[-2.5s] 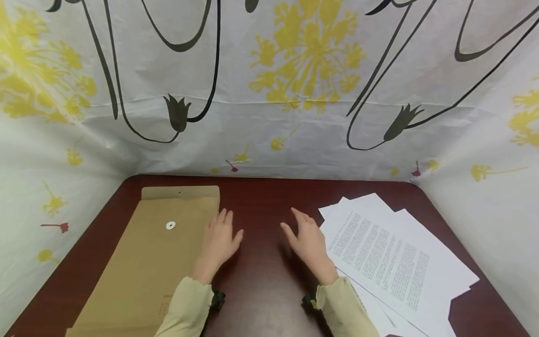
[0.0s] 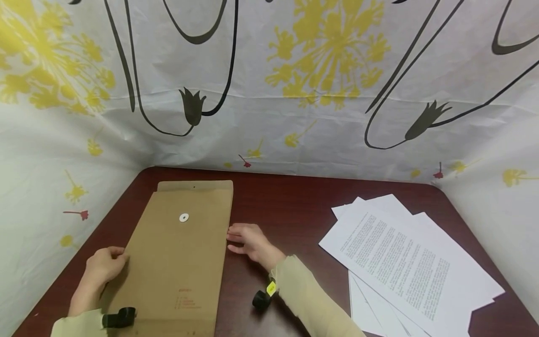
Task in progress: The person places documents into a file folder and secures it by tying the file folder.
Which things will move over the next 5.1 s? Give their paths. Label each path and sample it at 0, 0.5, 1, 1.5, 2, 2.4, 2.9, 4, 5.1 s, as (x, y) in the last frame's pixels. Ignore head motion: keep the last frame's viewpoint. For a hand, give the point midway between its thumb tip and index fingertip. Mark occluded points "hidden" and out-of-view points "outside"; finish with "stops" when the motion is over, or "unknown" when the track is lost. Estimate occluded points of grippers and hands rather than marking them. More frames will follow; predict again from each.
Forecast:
brown paper file folder with string closure: (174, 251) (186, 251) (198, 249) (211, 245) (224, 242) (232, 244) (242, 248) (263, 238) (261, 247)
right hand: (234, 227) (241, 229) (253, 230) (267, 234) (281, 238) (290, 252) (294, 274) (302, 278) (336, 264)

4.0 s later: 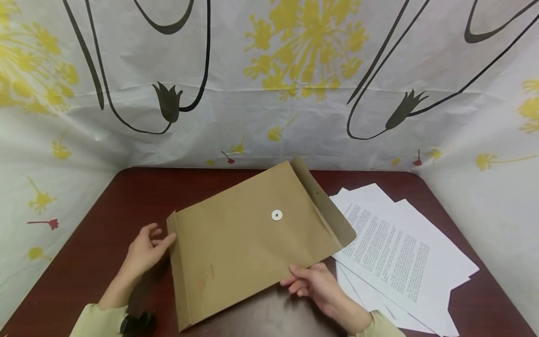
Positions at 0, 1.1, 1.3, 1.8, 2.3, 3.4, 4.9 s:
brown paper file folder with string closure: (250, 236) (248, 245) (248, 247) (242, 249) (237, 252) (235, 252) (232, 252)
left hand: (170, 229) (182, 230) (183, 227) (183, 223) (177, 225) (256, 254) (297, 280)
right hand: (291, 274) (324, 256) (323, 267) (317, 283) (311, 287) (308, 288) (305, 290)

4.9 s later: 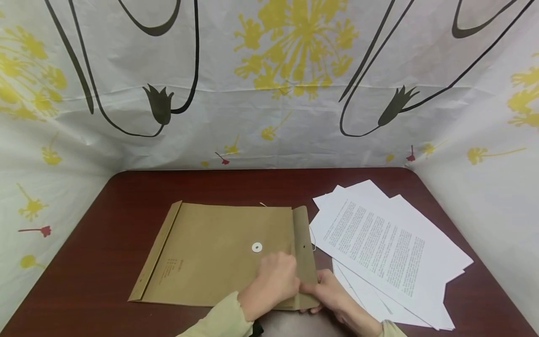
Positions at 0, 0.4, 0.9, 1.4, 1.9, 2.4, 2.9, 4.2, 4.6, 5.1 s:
left hand: (293, 279) (282, 272) (283, 274) (283, 277) (275, 274) (279, 273) (284, 275) (343, 275) (337, 267) (340, 253)
right hand: (302, 289) (302, 287) (302, 287) (298, 279) (297, 274) (296, 273) (311, 260) (365, 208) (367, 207) (371, 206)

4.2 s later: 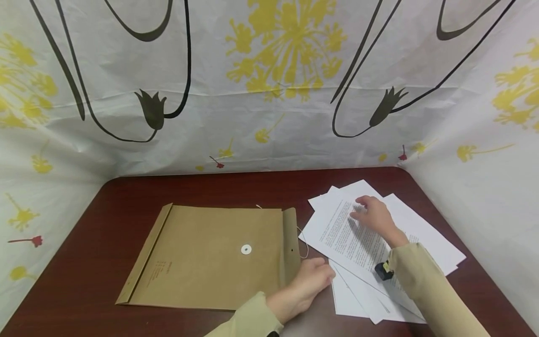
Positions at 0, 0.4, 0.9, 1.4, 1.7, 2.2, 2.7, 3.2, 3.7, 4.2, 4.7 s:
printed white document sheets: (369, 245) (368, 245) (370, 241) (372, 243) (377, 241) (387, 245) (364, 248) (325, 247) (310, 242) (315, 235) (308, 240)
left hand: (339, 275) (334, 267) (336, 253) (338, 249) (338, 247) (341, 234) (314, 218) (279, 214) (270, 216) (271, 245) (264, 240)
right hand: (360, 208) (361, 207) (366, 205) (374, 199) (391, 196) (426, 205) (404, 217) (367, 215) (352, 215) (364, 212) (362, 225)

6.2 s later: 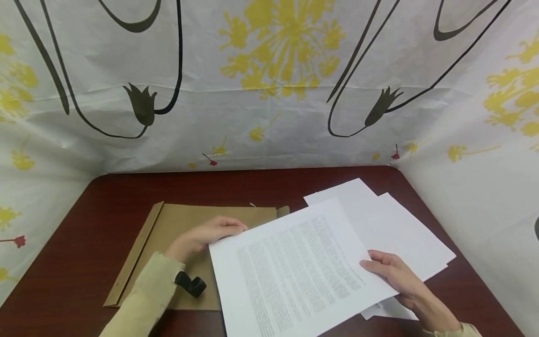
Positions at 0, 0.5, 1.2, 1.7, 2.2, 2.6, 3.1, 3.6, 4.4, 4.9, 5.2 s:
printed white document sheets: (299, 271) (309, 257) (317, 254) (350, 248) (349, 249) (347, 250) (348, 246) (319, 246) (303, 250) (282, 253) (280, 253)
left hand: (251, 231) (242, 248) (249, 246) (264, 261) (272, 272) (269, 271) (264, 267) stops
right hand: (362, 261) (374, 256) (381, 260) (415, 260) unknown

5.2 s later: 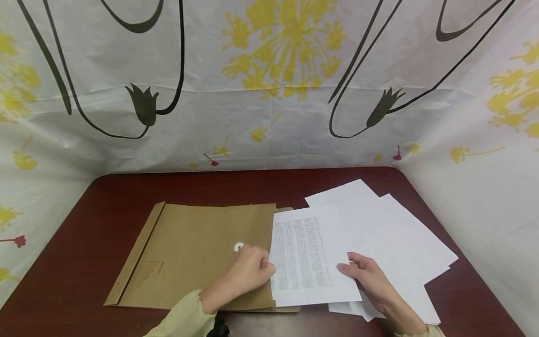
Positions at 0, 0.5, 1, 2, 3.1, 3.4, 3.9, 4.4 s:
left hand: (265, 268) (266, 268) (267, 268) (269, 268) (268, 268) (269, 267) (274, 271) (286, 238)
right hand: (341, 262) (316, 263) (306, 262) (275, 270) unknown

